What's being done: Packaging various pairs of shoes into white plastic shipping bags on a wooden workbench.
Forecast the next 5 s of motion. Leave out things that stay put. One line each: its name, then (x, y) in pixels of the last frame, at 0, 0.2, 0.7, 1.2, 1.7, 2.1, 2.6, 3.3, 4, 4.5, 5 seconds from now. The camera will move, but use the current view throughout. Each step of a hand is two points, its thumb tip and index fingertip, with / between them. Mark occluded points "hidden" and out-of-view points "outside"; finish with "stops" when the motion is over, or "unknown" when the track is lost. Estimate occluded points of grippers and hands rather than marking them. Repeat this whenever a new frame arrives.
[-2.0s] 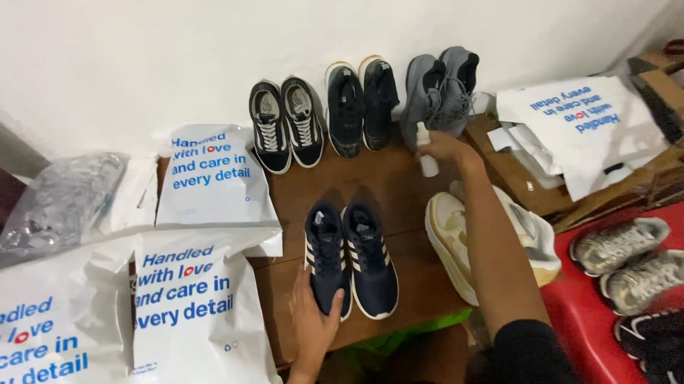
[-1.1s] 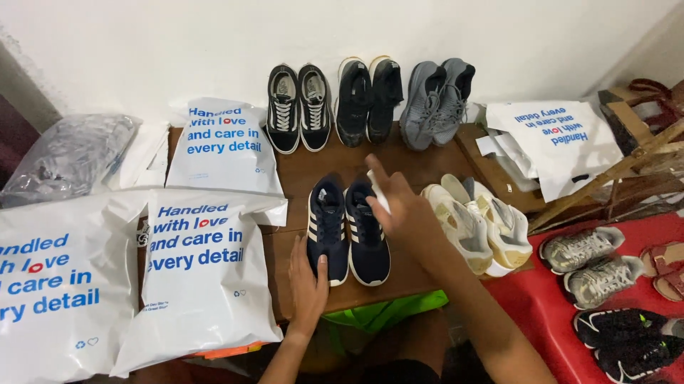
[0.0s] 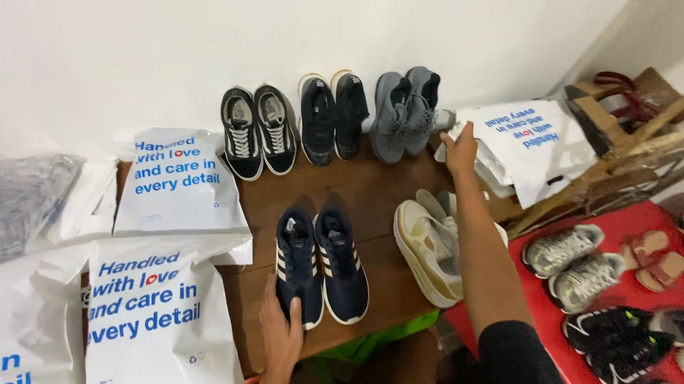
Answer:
small white spray bottle: (447, 144) (431, 153) (430, 160) stops
pair of navy sneakers with white stripes: (320, 268) (320, 268) (320, 268) (321, 266) (334, 241) (325, 230) stops
left hand: (293, 299)/(273, 276) (295, 296)/(273, 275) (297, 297)/(274, 274) (323, 304)/(279, 273) (324, 262)/(295, 228) (271, 204)/(266, 195) (112, 219)/(105, 211) (83, 215)/(61, 223) (65, 215)/(78, 212) (94, 231)/(100, 219) (70, 213)/(74, 223)
right hand: (443, 133)/(461, 125) (425, 147)/(440, 142) (422, 156)/(453, 143) (356, 314)/(365, 247) (322, 301)/(370, 255) (361, 287)/(383, 263) (367, 280)/(381, 272) (343, 269)/(343, 263) (68, 216)/(105, 212) (101, 222)/(114, 225) (102, 190)/(106, 196)

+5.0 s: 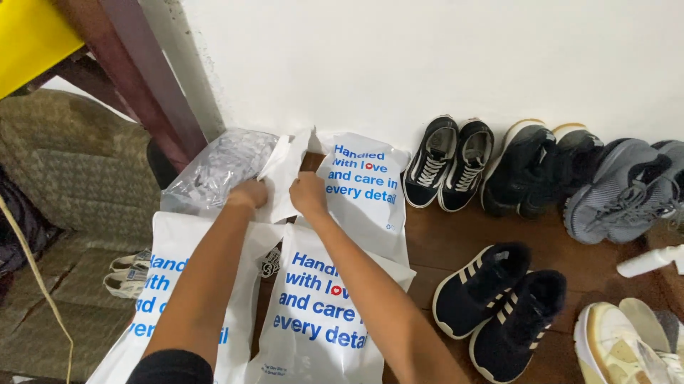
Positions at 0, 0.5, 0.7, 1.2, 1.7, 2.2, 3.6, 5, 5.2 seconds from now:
pair of navy sneakers with white stripes: (500, 309) (500, 309) (500, 309) (500, 309) (500, 309) (500, 309) (500, 309) (546, 369) outside
white printed shipping bag: (285, 174) (323, 162) (358, 158) (564, 280) outside (563, 325) (393, 299) (370, 288) (387, 286)
left hand: (263, 184)/(259, 191) (270, 192)/(273, 185) (271, 192)/(273, 185) (296, 182)/(305, 175) (644, 309)/(579, 342) (528, 191)/(529, 170) (442, 297)/(449, 289) (448, 299)/(456, 290) (470, 308)/(478, 297)
right hand: (300, 180)/(298, 184) (375, 157)/(372, 153) (445, 150)/(435, 160) outside (640, 369)/outside outside (532, 327)/(512, 318) (603, 355)/(591, 346) outside

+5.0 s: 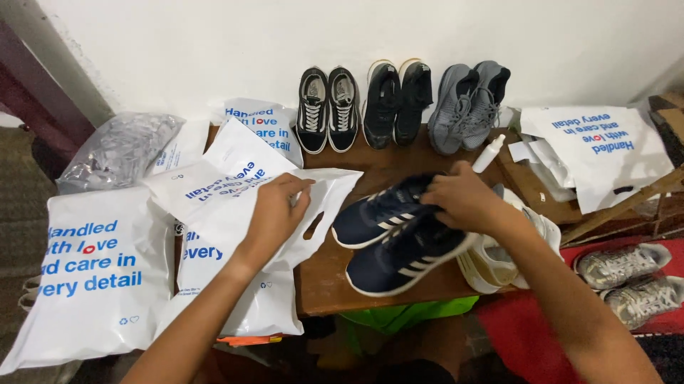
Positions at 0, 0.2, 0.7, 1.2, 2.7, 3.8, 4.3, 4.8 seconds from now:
pair of navy sneakers with white stripes: (404, 235) (430, 248) (404, 226) (376, 235) (369, 255) hidden hidden hidden
white printed shipping bag: (244, 194) (263, 195) (269, 193) (271, 185) (315, 189) (367, 121) (377, 240) (393, 290)
left hand: (307, 190)/(315, 184) (330, 197)/(337, 189) (355, 199)/(360, 191) (362, 211)/(365, 199) (320, 268)/(301, 236) (276, 67)/(288, 94) (306, 288)/(324, 260) (342, 302)/(350, 296)
right hand: (437, 213)/(429, 209) (472, 232)/(457, 219) (436, 221)/(433, 214) (384, 236)/(386, 227) (401, 214)/(393, 210) (472, 58)/(455, 69) (486, 248)/(481, 242) (325, 333)/(301, 346)

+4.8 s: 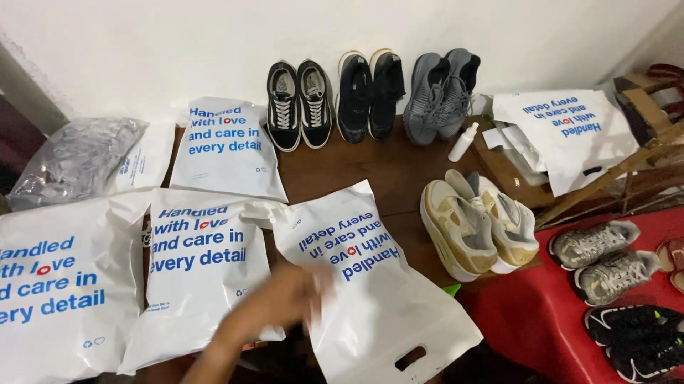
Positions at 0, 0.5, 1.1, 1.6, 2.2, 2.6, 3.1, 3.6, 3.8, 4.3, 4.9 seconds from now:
white printed shipping bag: (372, 283) (368, 278) (366, 244) (358, 236) (363, 233) stops
left hand: (320, 299)/(329, 291) (342, 199)/(338, 182) (321, 280)/(304, 260) (338, 201)/(307, 186) (312, 155)/(304, 165) (306, 158)/(302, 162) (307, 156)/(309, 158) (305, 158)/(307, 160) (303, 159)/(305, 162) (297, 159)/(299, 162) (292, 159)/(291, 162)
right hand: (306, 331)/(279, 348) (329, 357)/(356, 338) (415, 238)/(412, 224) (399, 173)/(397, 176) (396, 150)/(401, 151) (400, 152)/(404, 155) (345, 146)/(344, 108) (311, 163)/(297, 140) (312, 162)/(298, 142) (374, 158)/(368, 138) (397, 147)/(404, 131)

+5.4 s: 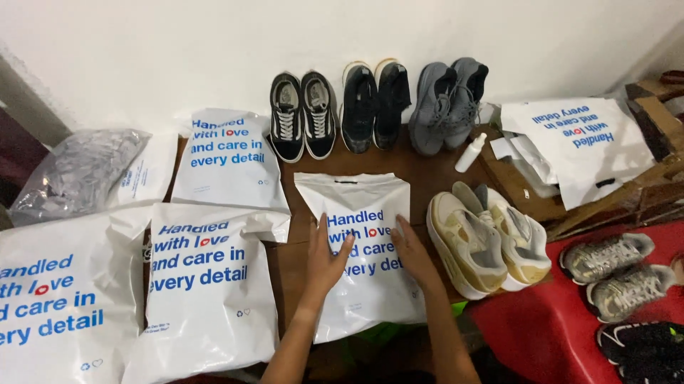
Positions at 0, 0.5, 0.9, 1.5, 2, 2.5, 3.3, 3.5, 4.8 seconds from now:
left hand: (353, 231)/(324, 214) (329, 269)/(306, 237) (258, 263)/(250, 237) (251, 261)/(242, 240) (249, 261)/(242, 240) (249, 261)/(242, 240) (269, 234)/(278, 204) (295, 208)/(308, 180) (313, 210)/(308, 205)
right hand: (389, 226)/(396, 219) (389, 225)/(406, 207) (328, 232)/(345, 205) (327, 232)/(343, 209) (326, 232)/(341, 210) (326, 232)/(341, 210) (420, 211)/(417, 184) (390, 201)/(392, 181) (392, 205)/(405, 193)

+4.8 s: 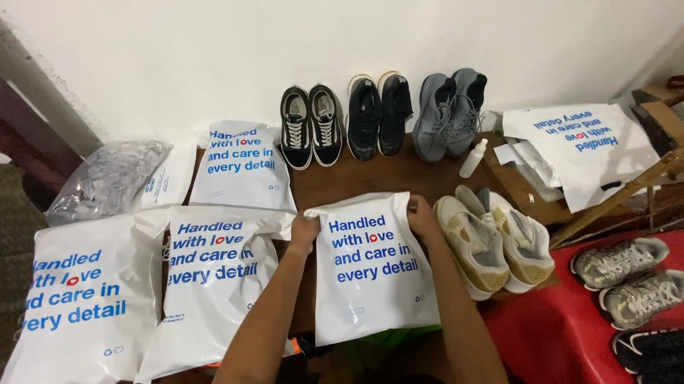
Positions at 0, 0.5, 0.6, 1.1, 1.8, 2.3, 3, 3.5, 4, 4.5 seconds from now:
white printed shipping bag: (371, 265) (370, 263) (372, 263) (371, 240) (364, 228) (352, 222) (344, 219) (363, 222) (341, 205) (333, 195)
pair of black Vans sneakers with white laces: (311, 127) (311, 127) (311, 127) (311, 127) (311, 127) (311, 127) (315, 119) (426, 128) (483, 187) (479, 211)
left hand: (321, 213)/(317, 209) (321, 222)/(326, 223) (321, 223)/(326, 223) (322, 223)/(323, 226) (322, 235)/(314, 226) (386, 283)/(356, 239) (375, 282)/(354, 236) (384, 265)/(392, 228) (345, 244)/(362, 207) (341, 226)/(350, 198)
right hand: (397, 208)/(410, 197) (421, 314)/(431, 320) (408, 308)/(426, 312) (407, 267)/(420, 264) (360, 286)/(399, 251) (323, 138)/(335, 134) (316, 104)/(323, 111) (443, 107)/(457, 117) (516, 168)/(526, 181) (497, 190)/(506, 192)

